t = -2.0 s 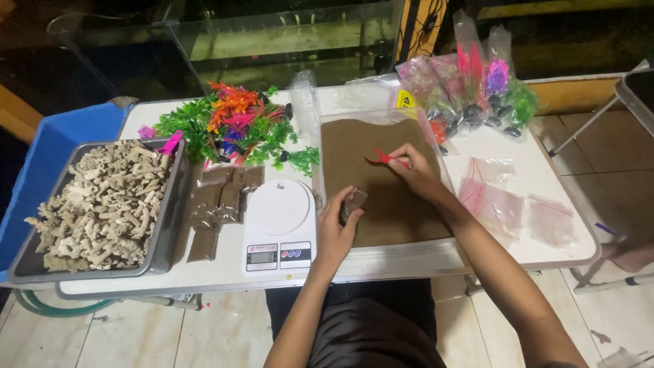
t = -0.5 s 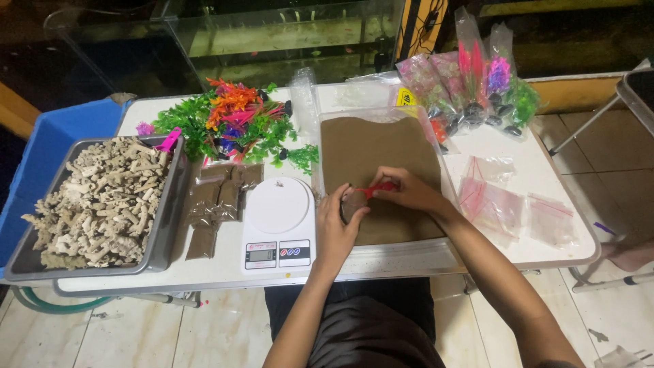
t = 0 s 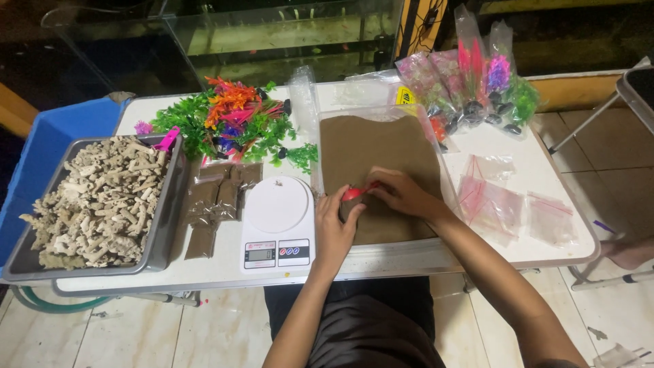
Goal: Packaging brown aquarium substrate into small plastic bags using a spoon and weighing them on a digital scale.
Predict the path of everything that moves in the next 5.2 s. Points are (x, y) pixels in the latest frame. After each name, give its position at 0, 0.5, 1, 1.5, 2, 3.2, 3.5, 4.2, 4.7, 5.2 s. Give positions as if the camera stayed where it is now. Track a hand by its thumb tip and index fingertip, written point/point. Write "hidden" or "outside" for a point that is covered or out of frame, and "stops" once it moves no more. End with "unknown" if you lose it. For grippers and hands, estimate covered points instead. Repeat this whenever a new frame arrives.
red plastic spoon: (360, 192) (377, 163) (400, 151) (403, 153) (398, 159) (379, 161) (383, 154) (379, 167) (371, 186) (363, 195)
left hand: (363, 207)/(347, 187) (355, 205)/(343, 185) (362, 209)/(344, 182) (375, 221)/(350, 179) (367, 217)/(352, 183) (372, 219)/(350, 185) (372, 217)/(349, 186) (370, 214)/(348, 186) stops
right hand: (367, 190)/(365, 189) (383, 166)/(385, 161) (403, 157)/(411, 151) (406, 161)/(415, 155) (402, 165)/(410, 158) (385, 168)/(387, 160) (388, 164)/(388, 154) (383, 172)/(379, 162) (376, 190)/(368, 183) (372, 196)/(365, 189)

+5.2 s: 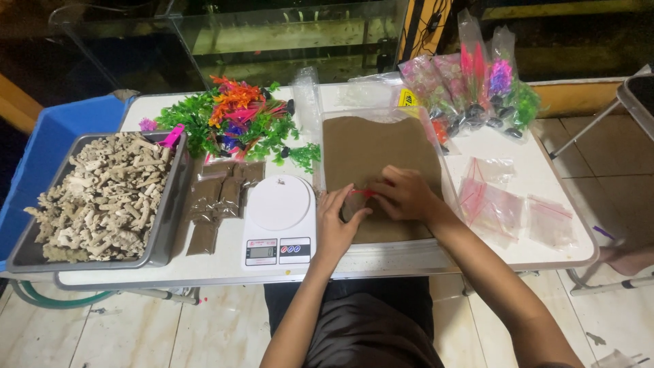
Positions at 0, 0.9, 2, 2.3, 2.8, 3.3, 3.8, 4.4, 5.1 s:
red plastic spoon: (366, 193) (402, 147) (399, 159) (394, 164) (387, 159) (391, 154) (390, 152) (389, 153) (377, 179)
right hand: (374, 195)/(368, 188) (406, 152)/(414, 145) (404, 166)/(410, 158) (393, 170)/(401, 165) (391, 165)/(398, 161) (393, 162)/(400, 157) (393, 162)/(400, 157) (392, 163)/(400, 156) (382, 181)/(379, 178)

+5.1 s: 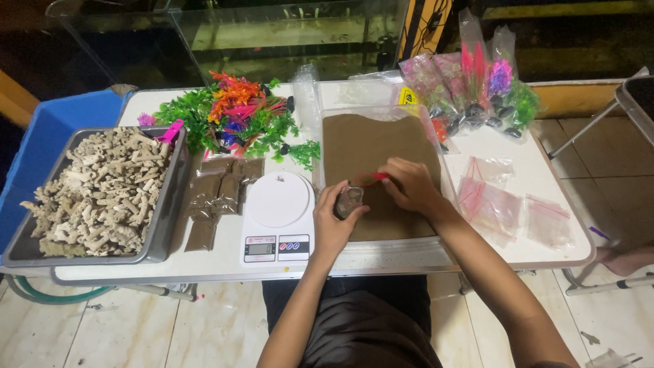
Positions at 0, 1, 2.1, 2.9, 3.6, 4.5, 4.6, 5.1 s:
red plastic spoon: (377, 177) (364, 190) (400, 151) (392, 165) (387, 152) (379, 174) (375, 181) (365, 193)
right hand: (382, 179)/(379, 176) (372, 194)/(366, 185) (404, 154)/(412, 147) (393, 173)/(398, 160) (394, 160)/(397, 156) (382, 181)/(380, 171) (381, 186)/(377, 176) (370, 197)/(366, 187)

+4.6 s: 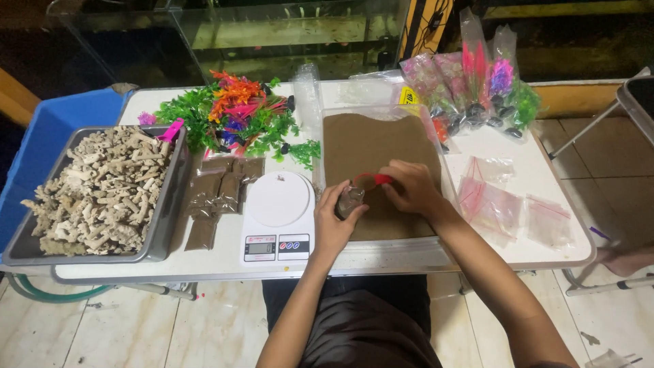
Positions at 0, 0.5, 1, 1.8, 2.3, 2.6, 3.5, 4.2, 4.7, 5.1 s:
red plastic spoon: (376, 180) (365, 192) (365, 178) (404, 154) (389, 165) (390, 163) (387, 151) (373, 182) (369, 190) (359, 189)
right hand: (382, 185)/(378, 175) (371, 195)/(367, 186) (377, 181)/(376, 173) (409, 162)/(417, 154) (386, 169)/(393, 159) (386, 167)/(396, 153) (393, 158)/(396, 156) (378, 186)/(374, 177) (374, 195)/(377, 187) (376, 190)/(367, 183)

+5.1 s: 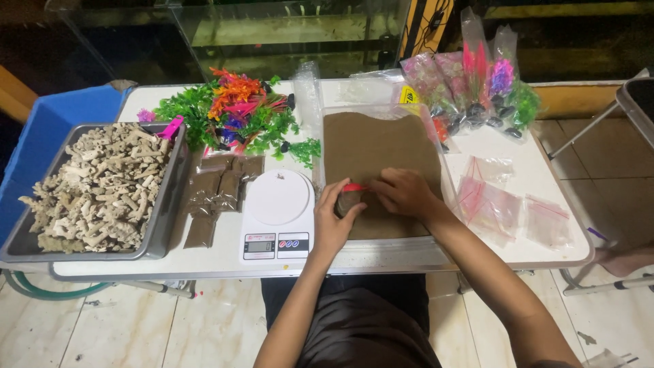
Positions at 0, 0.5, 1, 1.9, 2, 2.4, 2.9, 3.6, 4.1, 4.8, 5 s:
red plastic spoon: (360, 187) (397, 148) (392, 165) (387, 152) (388, 153) (387, 152) (378, 168) (367, 190) (366, 182) (404, 154) (390, 165)
right hand: (377, 188)/(368, 182) (401, 153)/(409, 147) (388, 169)/(395, 161) (391, 160)/(400, 157) (391, 160)/(399, 155) (390, 161)/(397, 154) (383, 171)/(386, 169) (374, 194)/(370, 182) (378, 185)/(376, 174) (408, 162)/(414, 154) (390, 170)/(394, 160)

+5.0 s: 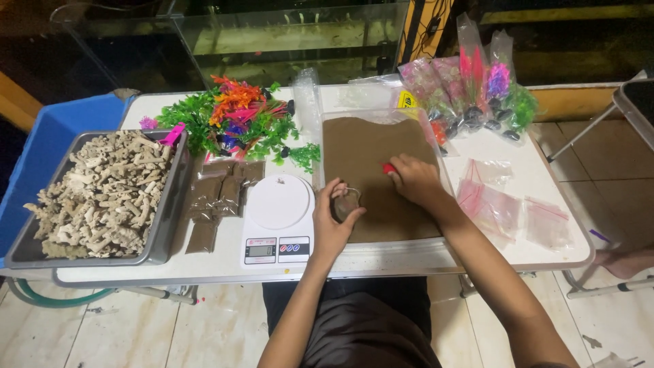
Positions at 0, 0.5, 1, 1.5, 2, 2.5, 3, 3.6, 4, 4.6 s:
red plastic spoon: (389, 169) (395, 160) (389, 153) (385, 156) (369, 191) (359, 191) (375, 161) (387, 167) (392, 165) (386, 159)
right hand: (389, 174)/(393, 163) (392, 163)/(400, 157) (394, 159)/(399, 159) (389, 162)/(395, 156) (374, 195)/(373, 184) (370, 196)/(368, 189) (381, 170)/(385, 158) (389, 172)/(397, 165) (389, 167)/(400, 161) (390, 165)/(399, 165)

